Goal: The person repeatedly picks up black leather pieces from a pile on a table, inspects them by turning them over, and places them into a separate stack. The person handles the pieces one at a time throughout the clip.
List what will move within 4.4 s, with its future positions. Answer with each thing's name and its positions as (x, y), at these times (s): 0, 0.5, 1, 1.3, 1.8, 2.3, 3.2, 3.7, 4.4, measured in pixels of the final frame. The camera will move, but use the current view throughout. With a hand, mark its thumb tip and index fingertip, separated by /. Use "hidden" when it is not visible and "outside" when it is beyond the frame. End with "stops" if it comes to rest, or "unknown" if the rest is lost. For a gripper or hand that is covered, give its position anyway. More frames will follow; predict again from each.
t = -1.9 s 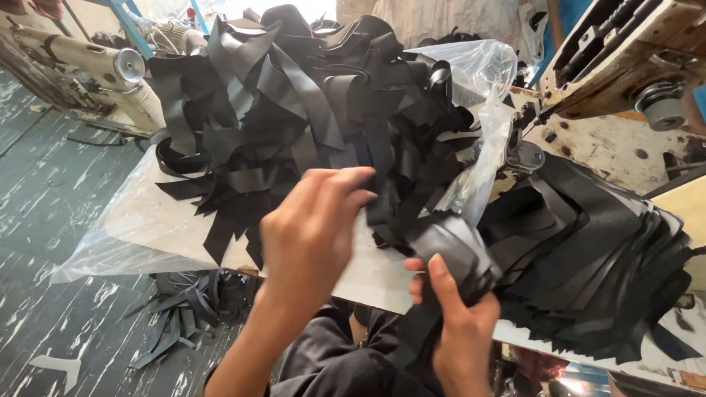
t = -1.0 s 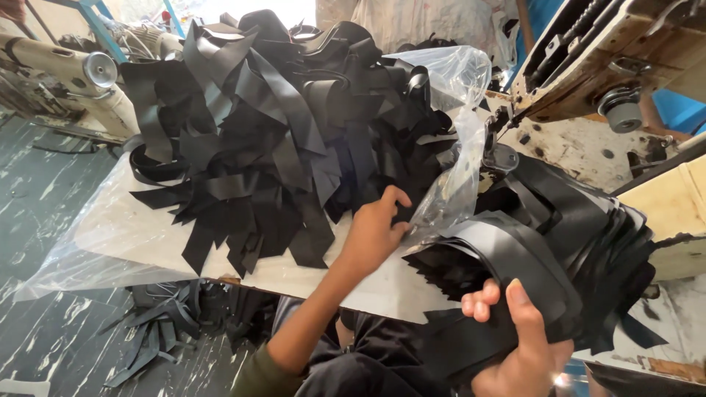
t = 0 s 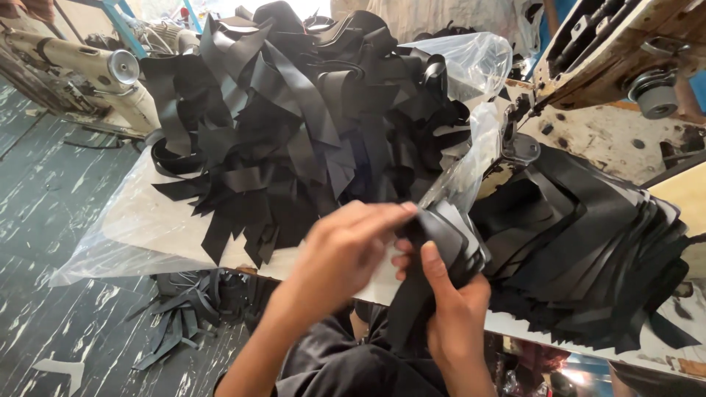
bundle of black leather pieces: (441, 251) (433, 248) (444, 254) (574, 282) (667, 188) (563, 209) (545, 208) (539, 204) (539, 204)
left hand: (374, 249)/(409, 212) (398, 255)/(380, 219) (426, 311)/(429, 224) (490, 361)/(475, 236) (591, 268)/(566, 201) (543, 251)/(526, 225) (399, 198)/(391, 185) (411, 142)/(411, 140) (404, 190)/(390, 181)
right hand: (431, 252)/(423, 243) (418, 257)/(426, 237) (432, 281)/(424, 265) (586, 320)/(555, 269) (673, 191)/(681, 152) (588, 188)/(585, 184) (549, 220)/(578, 209) (471, 269)/(476, 253) (442, 215)/(446, 224)

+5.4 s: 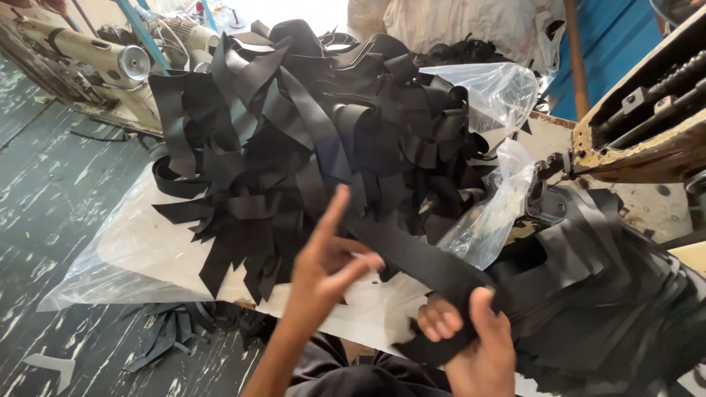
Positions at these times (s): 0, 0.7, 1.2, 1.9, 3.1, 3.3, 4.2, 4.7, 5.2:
bundle of black leather strips: (452, 285) (472, 272) (463, 260) (477, 285) (481, 279) (466, 283) (479, 251) (429, 271) (479, 276)
black leather piece: hidden (416, 239) (410, 252) hidden hidden hidden hidden hidden hidden
black leather piece: hidden hidden hidden hidden hidden (291, 178) (420, 250) hidden hidden
left hand: (378, 269)/(355, 196) (404, 232)/(406, 221) (400, 272)/(408, 230) (373, 210)/(377, 192) (308, 187)/(317, 181) (280, 155)/(274, 133) (390, 300)/(387, 264) (405, 306)/(402, 211) (353, 161)/(348, 141)
right hand: (486, 292)/(453, 311) (434, 279)/(444, 261) (482, 252)/(449, 248) (489, 289)/(468, 280) (503, 273)/(488, 271) (472, 277)/(463, 276) (447, 248)/(457, 240) (426, 284)/(419, 268) (478, 273)/(472, 269)

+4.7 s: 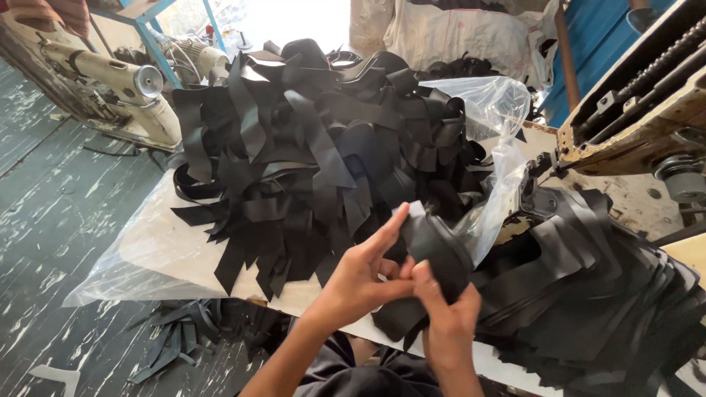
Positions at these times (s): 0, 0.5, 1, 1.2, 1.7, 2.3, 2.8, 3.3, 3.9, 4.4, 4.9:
bundle of black leather strips: (436, 262) (482, 268) (455, 245) (471, 266) (466, 263) (475, 275) (473, 251) (480, 277) (459, 266) (457, 279) (434, 257)
black leather piece: (320, 141) (320, 141) (320, 141) (320, 141) (320, 141) (327, 132) (436, 238) hidden hidden hidden hidden
black leather piece: hidden hidden hidden hidden hidden hidden hidden (419, 229) (443, 249) hidden hidden
left hand: (414, 293)/(410, 206) (363, 164)/(359, 146) (445, 265)/(453, 261) (391, 213)/(401, 192) (409, 210)/(409, 198) (362, 179)/(344, 157) (411, 247)/(440, 230) (366, 213)/(367, 206) (441, 305)/(447, 295) (432, 339)/(428, 302) (435, 214)/(429, 226)
right hand: (433, 276)/(426, 262) (481, 265)/(476, 262) (475, 252)/(450, 251) (500, 251)/(473, 250) (449, 262)/(438, 255) (501, 258)/(471, 259) (444, 262)/(456, 248) (500, 258)/(487, 262) (481, 263)/(463, 264) (477, 259)/(472, 268) (447, 236)/(439, 251)

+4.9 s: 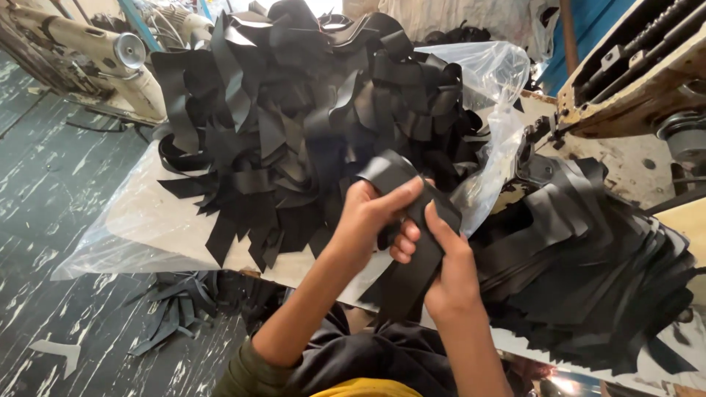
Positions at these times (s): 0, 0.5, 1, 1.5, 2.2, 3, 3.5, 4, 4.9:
bundle of black leather strips: (419, 226) (443, 218) (432, 219) (430, 221) (429, 220) (413, 214) (408, 233) (415, 220) (451, 224)
black leather piece: hidden hidden hidden (325, 171) (343, 140) (396, 270) hidden hidden hidden
left hand: (420, 182)/(414, 195) (333, 179)/(308, 146) (340, 181)/(310, 157) (342, 184)/(313, 167) (353, 151)/(323, 136) (406, 286)/(408, 199) (394, 249)/(391, 179) (350, 207)/(333, 157) (342, 198)/(340, 183)
right hand: (432, 204)/(424, 220) (452, 198)/(449, 219) (438, 197)/(438, 218) (434, 200)/(432, 220) (430, 199)/(427, 217) (414, 210)/(413, 216) (393, 241)/(395, 240) (404, 233)/(400, 241) (501, 231)/(459, 249)

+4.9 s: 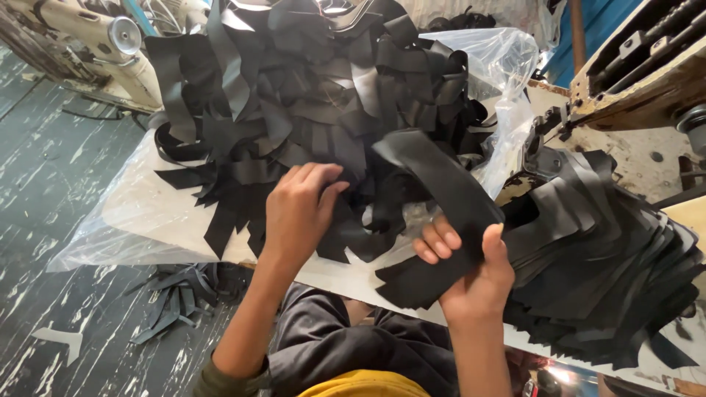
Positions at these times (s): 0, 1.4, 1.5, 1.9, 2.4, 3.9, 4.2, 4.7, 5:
bundle of black leather strips: (458, 215) (454, 230) (448, 225) (432, 216) (426, 225) (471, 234) (442, 228) (433, 229) (441, 229)
black leather piece: hidden (368, 161) (367, 156) (401, 209) hidden hidden hidden hidden hidden
left hand: (346, 188)/(344, 173) (381, 173)/(358, 164) (374, 182)/(353, 154) (393, 267)/(384, 239) (402, 260)/(404, 200) (391, 232)/(407, 230) (392, 229)/(396, 190) (414, 262)/(404, 193) (394, 231)/(397, 187)
right hand: (509, 222)/(466, 240) (446, 221)/(440, 219) (439, 218)/(433, 220) (408, 215)/(413, 206) (424, 234)/(422, 218) (462, 230)/(456, 227) (422, 238)/(431, 224) (429, 251)/(426, 233) (450, 234)/(431, 226)

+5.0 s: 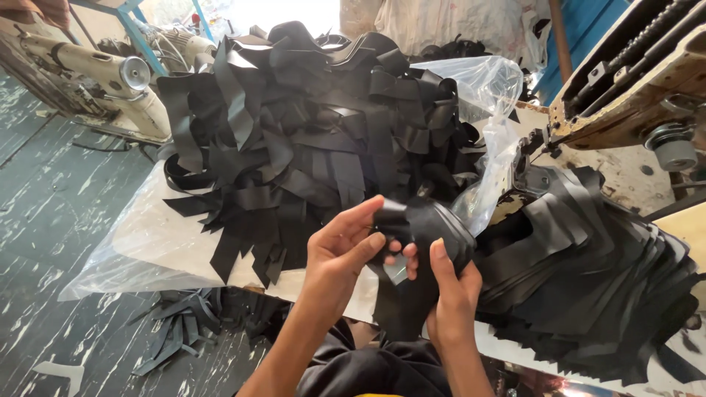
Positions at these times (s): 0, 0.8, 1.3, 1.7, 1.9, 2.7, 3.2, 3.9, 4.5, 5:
bundle of black leather strips: (430, 243) (449, 256) (470, 261) (455, 257) (451, 256) (444, 254) (442, 257) (440, 252) (429, 249) (430, 254)
left hand: (384, 246)/(385, 203) (373, 237)/(372, 187) (370, 160)/(370, 158) (275, 253)/(283, 243) (206, 355)/(207, 347) (169, 387)/(175, 360) (177, 393)/(194, 383) (147, 366)/(170, 340) unknown
right hand: (439, 247)/(422, 239) (444, 257)/(435, 256) (464, 260)/(460, 258) (449, 255)/(446, 252) (443, 252)/(443, 247) (436, 253)/(433, 248) (433, 254)/(429, 254) (434, 248)/(431, 246) (424, 249)/(422, 250) (423, 251)/(422, 250)

